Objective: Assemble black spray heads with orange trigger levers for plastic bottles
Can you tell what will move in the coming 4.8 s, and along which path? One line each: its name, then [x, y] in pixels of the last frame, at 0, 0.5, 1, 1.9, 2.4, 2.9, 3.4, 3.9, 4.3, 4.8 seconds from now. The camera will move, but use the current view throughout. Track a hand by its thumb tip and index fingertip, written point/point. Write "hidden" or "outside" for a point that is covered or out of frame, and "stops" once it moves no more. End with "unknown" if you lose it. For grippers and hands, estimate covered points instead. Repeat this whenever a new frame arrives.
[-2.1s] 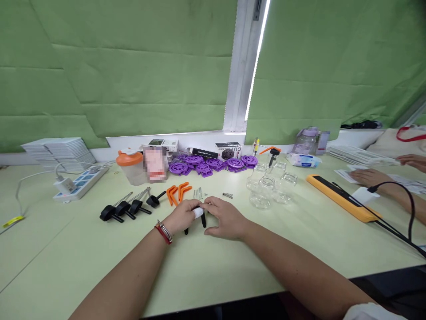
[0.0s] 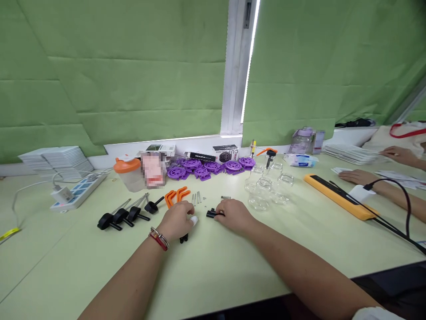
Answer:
black plastic pump tube: [212, 214] [209, 222] [208, 216] [204, 217] [204, 217] [205, 217] [205, 218] [206, 220] [202, 218] [199, 208]
left hand: [193, 218]/[192, 217] [199, 225]/[205, 218] [205, 213]/[206, 210] [208, 220]/[205, 220] [207, 222]/[206, 220] [208, 222]/[207, 221] [208, 221]/[207, 220] [208, 221]/[208, 220] [205, 214]/[207, 212] [201, 208]/[200, 207]
right hand: [217, 217]/[218, 217] [215, 225]/[215, 225] [209, 219]/[210, 223] [219, 211]/[217, 214] [217, 211]/[214, 211] [217, 211]/[214, 213] [214, 203]/[211, 205] [209, 212]/[205, 217] [207, 210]/[200, 209] outside/[181, 308]

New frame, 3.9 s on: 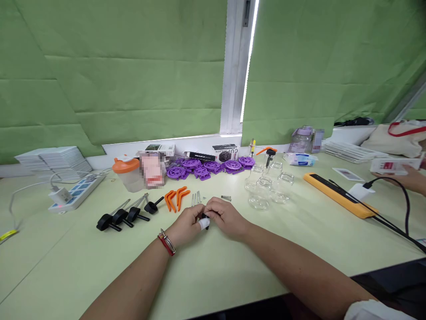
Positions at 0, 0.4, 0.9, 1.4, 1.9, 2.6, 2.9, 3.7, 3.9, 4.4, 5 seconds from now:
black plastic pump tube: [206, 220] [202, 218] [199, 208] [190, 201] [196, 208] [201, 214] [202, 216] stops
left hand: [208, 221]/[208, 220] [205, 214]/[207, 212] [201, 208]/[200, 207] [191, 204]/[192, 199] [199, 211]/[200, 209] [205, 218]/[203, 218] [206, 219]/[204, 219] stops
right hand: [209, 212]/[206, 217] [207, 210]/[200, 209] outside/[181, 309] outside/[187, 280] [208, 272]/[193, 241] [216, 243]/[214, 248] [215, 243]/[216, 246] [216, 248]/[219, 241] [217, 248]/[218, 242] [216, 221]/[215, 225] [203, 214]/[204, 215]

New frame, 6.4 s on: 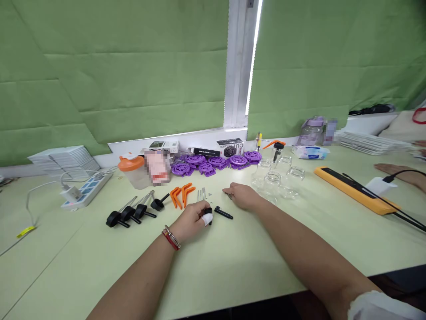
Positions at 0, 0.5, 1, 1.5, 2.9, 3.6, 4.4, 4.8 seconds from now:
small metal spring: [230, 191] [229, 188] [229, 190] [222, 192] [210, 204] stops
right hand: [234, 195]/[224, 194] [235, 195]/[228, 189] [234, 193]/[228, 190] [224, 195]/[221, 189] [215, 209]/[208, 193] [213, 207]/[208, 199] [212, 210]/[205, 199] [210, 213]/[205, 199]

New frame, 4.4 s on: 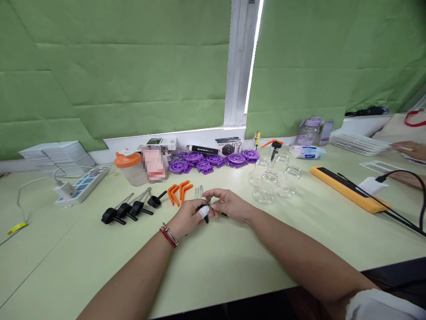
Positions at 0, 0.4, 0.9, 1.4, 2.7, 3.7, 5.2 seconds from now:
small metal spring: hidden hidden hidden hidden [224, 198] [221, 185] hidden
left hand: [209, 210]/[211, 216] [208, 212]/[208, 216] [209, 212]/[207, 218] [210, 213]/[209, 218] [204, 209]/[208, 213] [207, 210]/[209, 202] [213, 217]/[212, 215]
right hand: [210, 207]/[203, 197] [208, 211]/[203, 196] [206, 217]/[206, 203] [210, 208]/[207, 205] [215, 204]/[209, 204] [225, 184]/[224, 185] [212, 203]/[210, 201]

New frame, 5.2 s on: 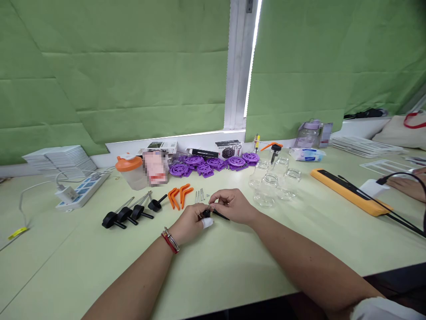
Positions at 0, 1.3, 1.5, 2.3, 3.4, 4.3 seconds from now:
black plastic pump tube: [206, 215] [201, 216] [200, 218] [197, 230] stops
black plastic pump tube: [222, 215] hidden hidden hidden [210, 211] [202, 214]
left hand: [213, 221]/[213, 219] [204, 211]/[204, 197] [202, 214]/[203, 199] [186, 206]/[189, 202] [206, 212]/[209, 210] [205, 217]/[205, 217]
right hand: [213, 206]/[210, 205] [204, 229]/[196, 205] [202, 231]/[198, 206] [203, 231]/[201, 205] [218, 205]/[221, 207] [216, 200]/[213, 200]

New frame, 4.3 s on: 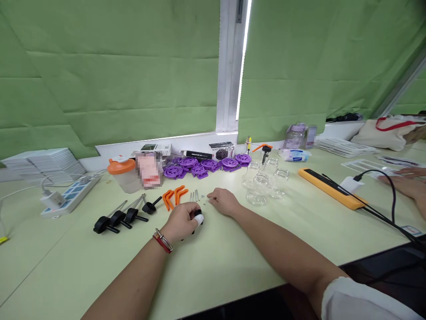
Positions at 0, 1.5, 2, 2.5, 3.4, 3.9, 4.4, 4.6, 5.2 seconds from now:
small metal spring: [219, 197] [219, 197] [219, 197] [221, 205] [199, 204] hidden hidden hidden hidden
left hand: [201, 218]/[201, 217] [201, 216]/[201, 217] [203, 216]/[202, 217] [203, 215]/[202, 217] [204, 216]/[203, 217] [202, 216]/[203, 216] [199, 214]/[199, 217] [200, 214]/[202, 214] [181, 195]/[185, 198]
right hand: [210, 200]/[207, 200] [201, 208]/[197, 210] [216, 187]/[209, 185] [220, 210]/[220, 207] [203, 207]/[203, 202] [202, 213]/[202, 213] [199, 211]/[202, 209] [198, 210]/[202, 208] [198, 211]/[200, 212]

